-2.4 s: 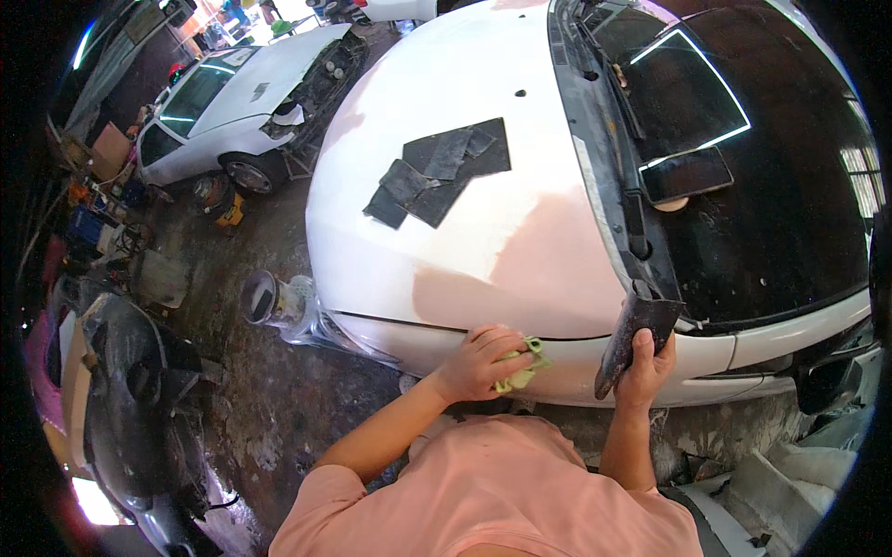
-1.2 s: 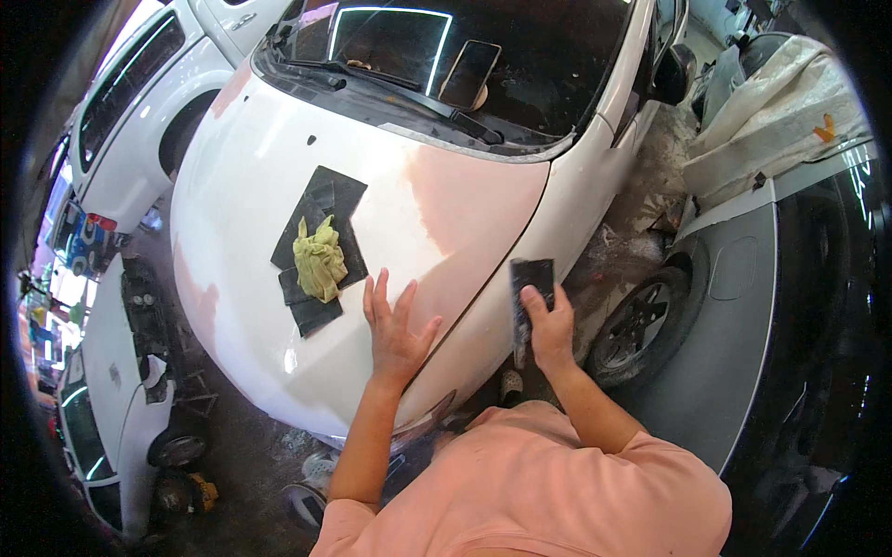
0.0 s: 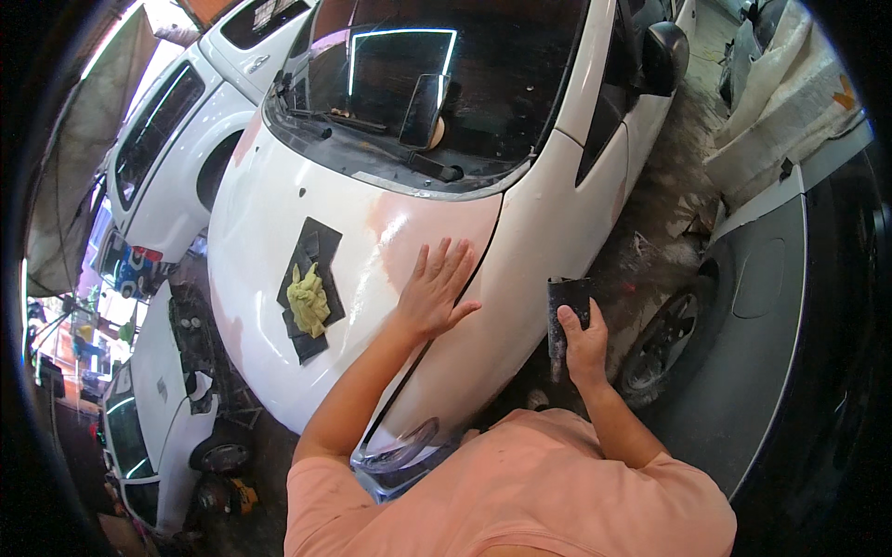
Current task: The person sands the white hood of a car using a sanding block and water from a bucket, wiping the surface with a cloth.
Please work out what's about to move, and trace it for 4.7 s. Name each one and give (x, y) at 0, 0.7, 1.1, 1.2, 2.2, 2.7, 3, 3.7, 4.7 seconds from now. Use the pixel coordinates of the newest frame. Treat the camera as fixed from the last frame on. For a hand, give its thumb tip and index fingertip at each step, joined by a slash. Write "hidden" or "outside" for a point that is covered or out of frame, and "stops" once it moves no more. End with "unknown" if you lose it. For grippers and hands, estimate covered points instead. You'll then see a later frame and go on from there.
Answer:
yellow-green cloth: (308, 301) (308, 301) (308, 301) (308, 301) (306, 287) (268, 456) (326, 520) (370, 498) (363, 296)
dark sanding block with sandpaper wrap: (566, 320) (527, 328) (532, 322) (543, 323) (518, 338) (442, 366) (375, 415) (507, 426) (543, 431)
right hand: (563, 306)/(563, 298) (518, 317)/(520, 310) (525, 314)/(528, 303) (536, 315)/(538, 304) (511, 330)/(512, 319) (432, 365)/(436, 346) (364, 417)/(374, 396) (490, 442)/(532, 415) (537, 413)/(557, 400)

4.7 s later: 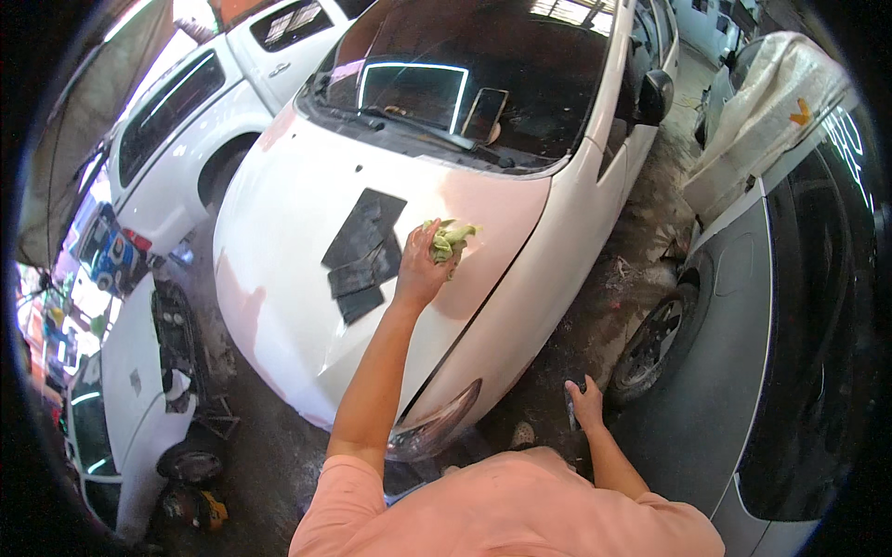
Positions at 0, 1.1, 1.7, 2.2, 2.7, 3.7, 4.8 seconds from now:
yellow-green cloth: (447, 241) (541, 220) (405, 358) (339, 345) (338, 356) stops
dark sanding block with sandpaper wrap: (573, 402) (599, 396) (547, 432) (530, 445) (488, 445) (465, 464) (465, 436)
left hand: (460, 256)/(438, 219) (522, 239)/(540, 219) (405, 372)/(406, 352) (370, 346)/(330, 327) (476, 448)/(485, 432) (420, 455)/(452, 441) (437, 428)/(450, 423)
right hand: (568, 383)/(582, 374) (600, 378)/(609, 375) (544, 412)/(563, 403) (523, 433)/(535, 424) (481, 437)/(489, 427) (493, 482)/(504, 448) (479, 469)/(491, 453)

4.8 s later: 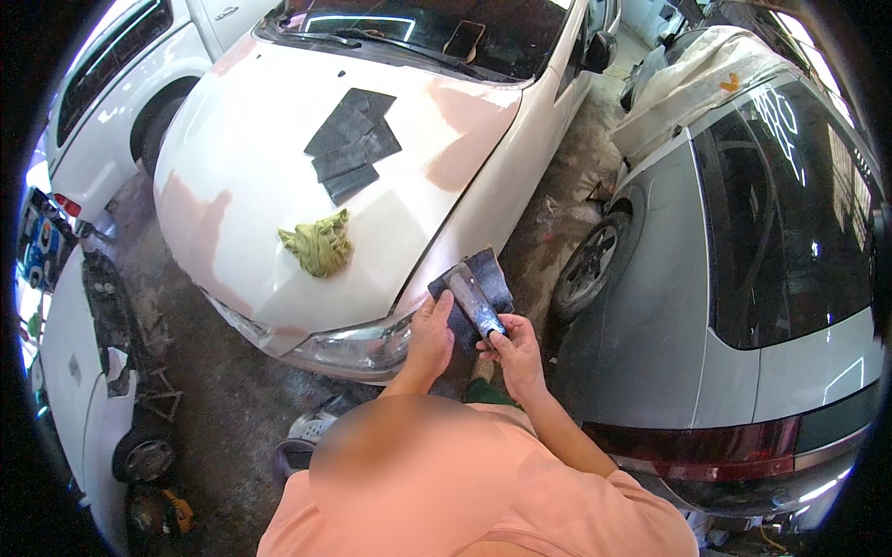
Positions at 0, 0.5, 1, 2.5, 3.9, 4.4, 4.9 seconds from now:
dark sanding block with sandpaper wrap: (472, 299) (486, 285) (485, 228) (466, 155) (478, 154) stops
left hand: (445, 293)/(456, 287) (462, 279)/(471, 275) (470, 217)/(470, 210) (484, 160)/(483, 143) (490, 165)/(496, 146) stops
right hand: (492, 333)/(496, 319) (497, 320)/(505, 306) (500, 253)/(502, 233) (507, 70)/(515, 55) (511, 67)/(521, 53) stops

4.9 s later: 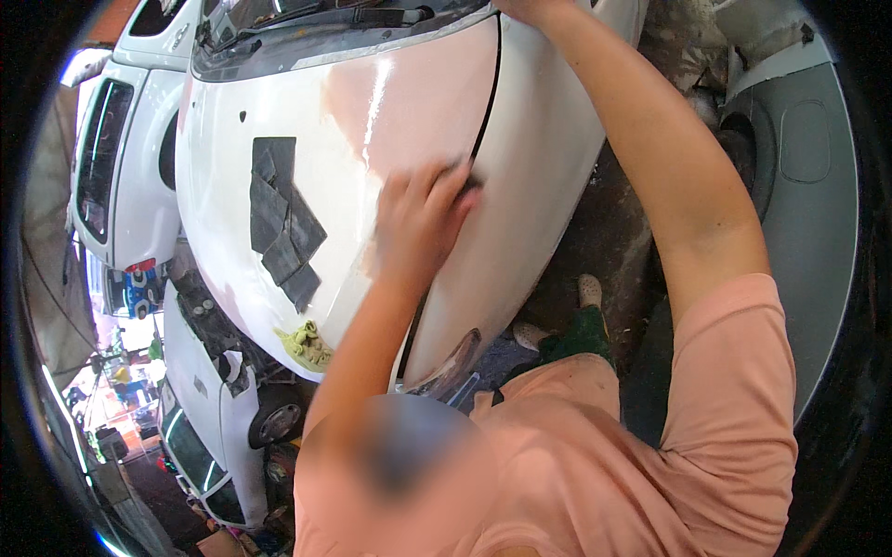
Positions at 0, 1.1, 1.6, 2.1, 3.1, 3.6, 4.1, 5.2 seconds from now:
dark sanding block with sandpaper wrap: (431, 210) (398, 254) (418, 229) (421, 224) (435, 174) (447, 142) (461, 98) (425, 176)
left hand: (471, 193)/(461, 166) (431, 233)/(414, 208) (452, 205)/(439, 181) (453, 204)/(441, 180) (482, 152)/(469, 124) (498, 127)/(481, 97) (508, 89)/(492, 61) (476, 146)/(457, 120)

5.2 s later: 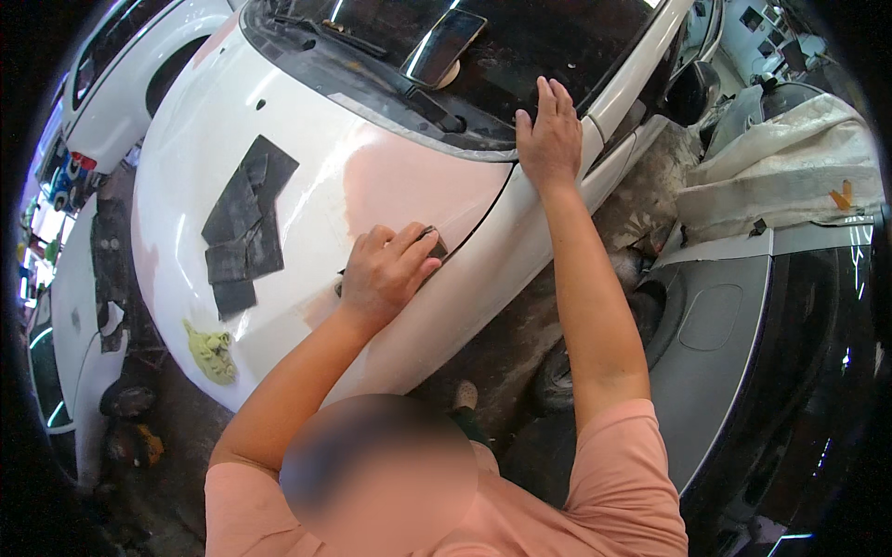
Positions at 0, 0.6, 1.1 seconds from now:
dark sanding block with sandpaper wrap: (397, 265) (372, 292) (394, 231)
left hand: (446, 259)/(443, 234) (408, 294)/(407, 267) (392, 200)/(359, 186)
right hand: (521, 114)/(541, 82) (518, 111)/(537, 80) (406, 263)/(418, 227)

